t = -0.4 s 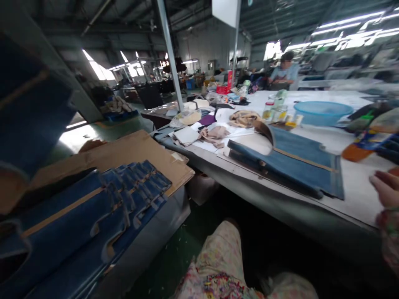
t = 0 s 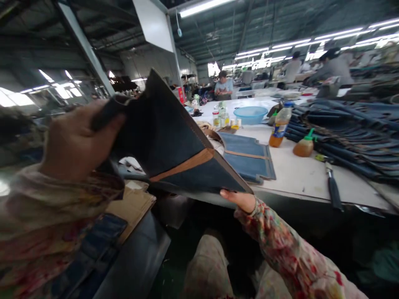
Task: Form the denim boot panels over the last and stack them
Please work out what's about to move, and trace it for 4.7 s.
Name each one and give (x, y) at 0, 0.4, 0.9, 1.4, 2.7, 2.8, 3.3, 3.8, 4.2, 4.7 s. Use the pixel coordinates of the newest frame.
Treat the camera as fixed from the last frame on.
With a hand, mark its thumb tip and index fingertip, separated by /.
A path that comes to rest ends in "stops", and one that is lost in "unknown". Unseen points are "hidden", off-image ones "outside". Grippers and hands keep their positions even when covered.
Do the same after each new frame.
blue denim panel with tan stripe: (178, 149) (208, 147) (233, 148) (235, 152) (211, 162) (211, 162) (211, 162) (211, 162) (211, 162) hidden
blue denim panel with tan stripe: hidden hidden hidden hidden outside outside (41, 265) (170, 161) (216, 116) (232, 147)
right hand: (218, 197)/(214, 176) (225, 182)/(227, 197) (241, 163)/(240, 169) (262, 163)/(261, 162) unknown

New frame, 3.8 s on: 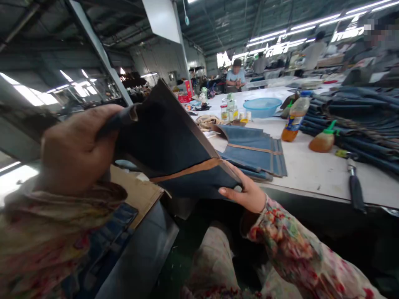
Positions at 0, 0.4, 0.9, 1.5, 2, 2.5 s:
blue denim panel with tan stripe: (175, 154) (224, 106) (238, 142) (244, 144) stops
right hand: (223, 190)/(222, 163) (251, 144)/(251, 136) (259, 157)/(262, 151) (262, 161)/(259, 158) (266, 159)/(268, 156) (269, 154)/(271, 152)

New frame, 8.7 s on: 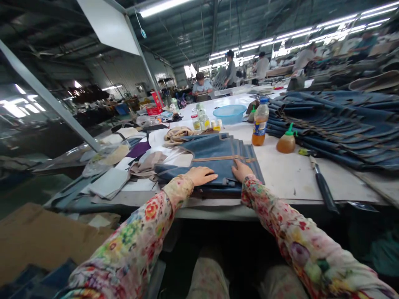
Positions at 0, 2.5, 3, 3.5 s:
blue denim panel with tan stripe: (209, 161) (203, 174) (203, 174) hidden
blue denim panel with tan stripe: hidden outside (130, 170) (200, 152)
right hand: (233, 168)/(234, 162) (145, 240)/(153, 180) (197, 181)/(190, 175) (223, 161)/(226, 153)

